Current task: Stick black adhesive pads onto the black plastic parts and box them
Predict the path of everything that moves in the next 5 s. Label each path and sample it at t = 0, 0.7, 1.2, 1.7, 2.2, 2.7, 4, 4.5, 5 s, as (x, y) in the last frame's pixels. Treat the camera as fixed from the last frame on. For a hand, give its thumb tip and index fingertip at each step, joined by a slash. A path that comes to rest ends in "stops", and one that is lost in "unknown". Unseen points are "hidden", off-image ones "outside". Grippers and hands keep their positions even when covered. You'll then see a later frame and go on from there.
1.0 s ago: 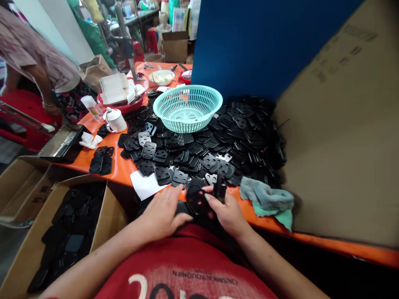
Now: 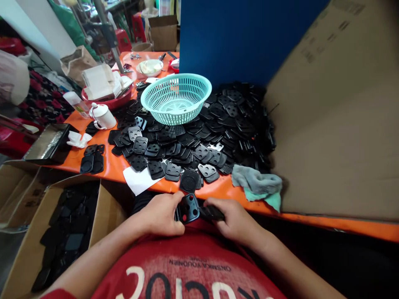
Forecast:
green-grey cloth: (258, 184) (258, 184) (258, 184) (258, 184) (246, 181) (193, 178) (173, 198) (158, 227) (168, 203)
black handheld tool: (213, 213) (216, 209) (223, 195) (230, 183) (250, 187) (205, 189) (191, 199) (183, 227) (194, 196)
black hinged plastic part: (189, 208) (191, 206) (195, 205) (198, 208) (183, 185) (190, 191) (182, 172) (181, 171) (179, 170)
left hand: (180, 225)/(183, 212) (181, 221)/(185, 205) (195, 218)/(189, 200) (195, 226)/(195, 217) (169, 171)/(185, 180) (180, 174)/(197, 178) (170, 173)/(196, 182) unknown
right hand: (215, 219)/(207, 217) (215, 214)/(211, 215) (205, 199)/(203, 198) (208, 193)/(210, 196) (248, 186)/(250, 180) (201, 197)/(192, 190) (188, 209)/(181, 200) (179, 212)/(175, 208) (178, 203)/(176, 200)

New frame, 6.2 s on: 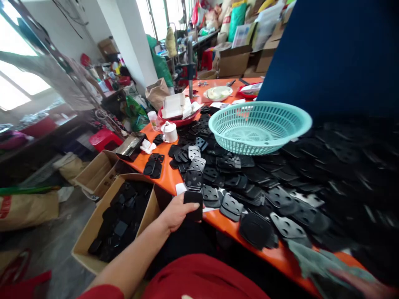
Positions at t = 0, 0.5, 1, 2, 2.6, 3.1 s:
green-grey cloth: hidden (304, 250) (322, 264) (359, 274) (387, 298) (387, 298)
black handheld tool: hidden hidden outside (350, 288) (305, 269) (286, 289)
black hinged plastic part: (193, 198) (150, 166) (145, 164) stops
black hinged plastic part: (257, 230) (257, 230) (257, 230) (258, 226) (264, 241) (267, 247)
left hand: (200, 205)/(198, 200) (144, 168)/(145, 164) (171, 169)/(163, 163) (261, 242)/(253, 207) (266, 232)/(279, 245) (272, 241)/(280, 240)

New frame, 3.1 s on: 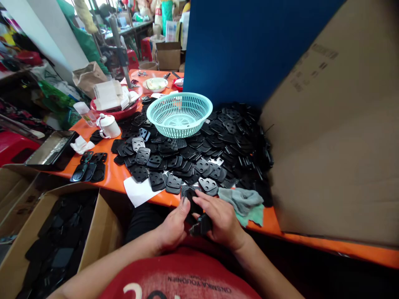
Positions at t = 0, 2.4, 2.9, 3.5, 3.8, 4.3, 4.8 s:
black handheld tool: (201, 225) hidden (226, 211) (236, 213) (218, 207) (207, 196) (193, 220)
black hinged plastic part: (140, 173) (140, 173) (140, 173) (140, 174) (144, 183) (184, 210) (186, 210)
left hand: (190, 197)/(201, 195) outside (112, 257)/(111, 266) (145, 181)/(135, 166) (154, 188)/(145, 180) (178, 195)/(179, 194) (185, 205)/(187, 204)

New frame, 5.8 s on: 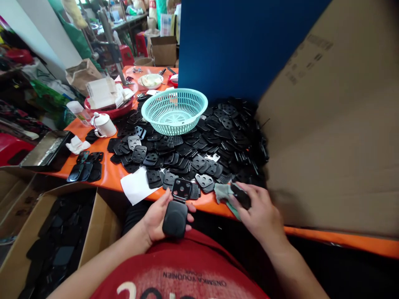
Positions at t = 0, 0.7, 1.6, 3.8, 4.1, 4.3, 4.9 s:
green-grey cloth: (224, 195) (176, 198) (177, 210) (219, 211) (236, 202) stops
black handheld tool: (240, 196) (186, 205) (186, 202) (231, 206) (243, 192) (219, 192) (206, 194)
black hinged plastic part: (178, 211) (180, 208) (179, 187) (84, 166) stops
black hinged plastic part: (139, 154) (139, 154) (139, 154) (139, 151) (145, 158) (177, 199) (186, 209)
left hand: (172, 190)/(192, 208) (177, 185)/(193, 191) (176, 182)/(196, 186) (143, 155)/(134, 146) (144, 161)/(140, 155) (171, 201)/(171, 187) (189, 223)/(187, 194)
right hand: (228, 197)/(232, 185) (185, 212)/(178, 201) (186, 211)/(186, 209) (227, 204)/(228, 200) (231, 190)/(238, 180) (202, 193)/(201, 190) (186, 203)/(192, 204)

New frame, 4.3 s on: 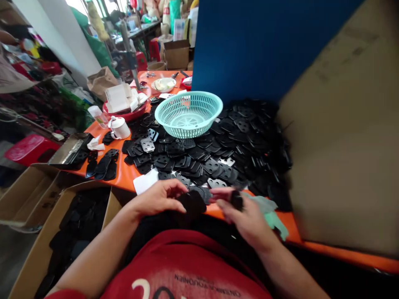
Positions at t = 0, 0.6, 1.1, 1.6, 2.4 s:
green-grey cloth: (269, 213) (269, 213) (269, 213) (269, 213) (248, 209)
black handheld tool: (236, 201) (223, 201) (221, 203) (205, 221) (262, 222)
black hinged plastic part: (191, 204) (200, 215) (192, 204) (177, 201) (174, 198)
left hand: (184, 206)/(184, 192) (203, 231)/(202, 200) (179, 207)/(179, 185) (162, 179)/(170, 180) (162, 181)/(185, 188)
right hand: (218, 201)/(216, 196) (201, 209)/(206, 212) (196, 209)/(202, 207) (186, 220)/(192, 216) (263, 222)/(259, 210)

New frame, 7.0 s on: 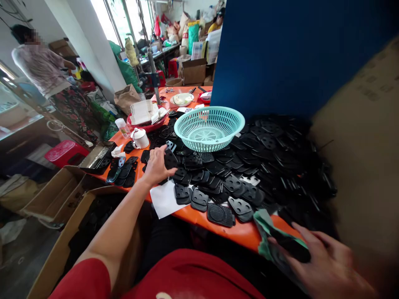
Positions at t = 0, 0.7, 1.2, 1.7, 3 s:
green-grey cloth: (269, 234) (296, 260) (296, 260) (273, 264) (214, 234)
black handheld tool: (292, 246) (264, 220) (245, 227) (297, 272) (211, 238)
black hinged plastic part: (170, 160) (226, 228) (203, 218) (200, 217) (208, 253)
left hand: (174, 169)/(167, 147) (211, 255)/(208, 261) (204, 211)/(216, 203) (187, 193)/(214, 210) (203, 206)/(232, 231)
right hand: (284, 239)/(299, 224) (238, 226)/(239, 221) (226, 231)/(228, 232) (269, 264)/(263, 246) (215, 245)/(207, 234)

